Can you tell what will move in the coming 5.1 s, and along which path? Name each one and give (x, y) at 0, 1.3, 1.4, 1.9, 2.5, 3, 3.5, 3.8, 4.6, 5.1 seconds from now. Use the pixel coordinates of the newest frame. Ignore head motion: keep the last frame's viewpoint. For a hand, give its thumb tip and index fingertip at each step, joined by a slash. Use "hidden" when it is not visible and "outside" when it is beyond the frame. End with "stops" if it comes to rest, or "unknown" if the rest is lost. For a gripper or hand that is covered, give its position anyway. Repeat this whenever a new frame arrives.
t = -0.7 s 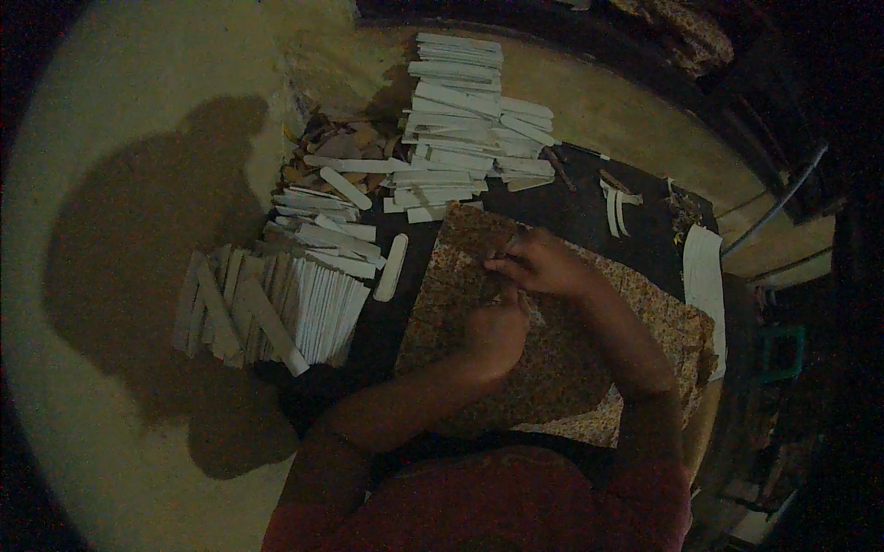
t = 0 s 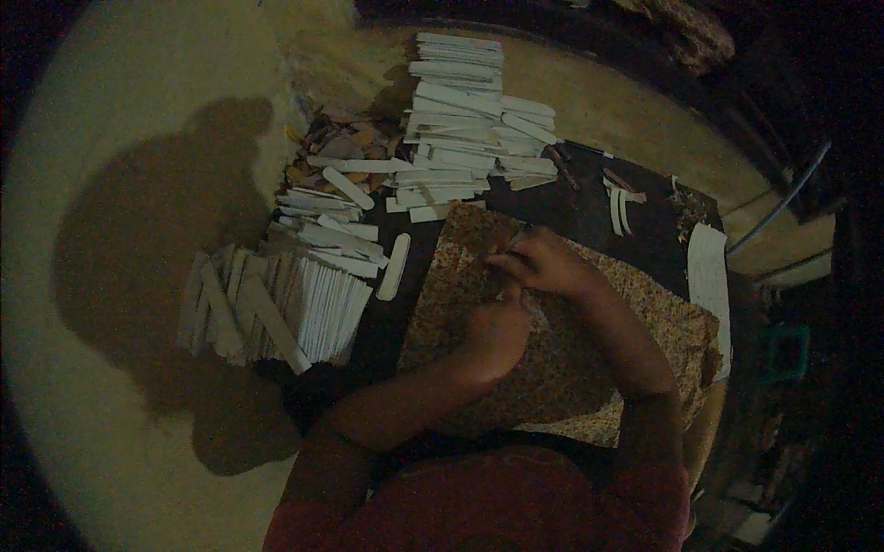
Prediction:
pen with dark end: (517, 239) (517, 240) (516, 238) (524, 243) (547, 257) (554, 254) (555, 264) (547, 270) (534, 282) (550, 264)
left hand: (515, 319)/(512, 298) (509, 325)/(508, 310) (510, 324)/(508, 310) (509, 325)/(508, 299) (512, 314)/(509, 282) (513, 288)/(507, 271) (511, 286)/(504, 270) (502, 288)/(500, 269) (490, 289)/(496, 275) (494, 287)/(497, 269)
right hand: (497, 261)/(495, 255) (498, 260)/(499, 253) (498, 260)/(499, 254) (512, 258)/(513, 257) (528, 266)/(525, 258) (534, 266)/(529, 260) (540, 281)/(536, 271) (534, 283)/(535, 277) (523, 294)/(522, 288) (536, 285)/(533, 278)

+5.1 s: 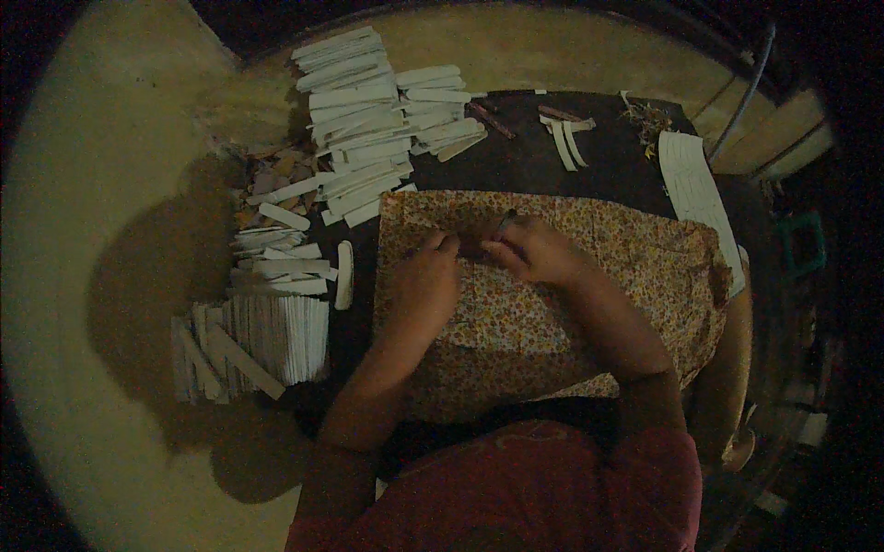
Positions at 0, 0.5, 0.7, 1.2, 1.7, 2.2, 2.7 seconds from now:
pen with dark end: (501, 225) (509, 212) (532, 197) (508, 216) (500, 244) (487, 243) (496, 231)
right hand: (491, 251)/(489, 245) (497, 233)/(494, 226) (506, 223)/(503, 213) (488, 251)/(485, 240) (483, 262)/(480, 254) stops

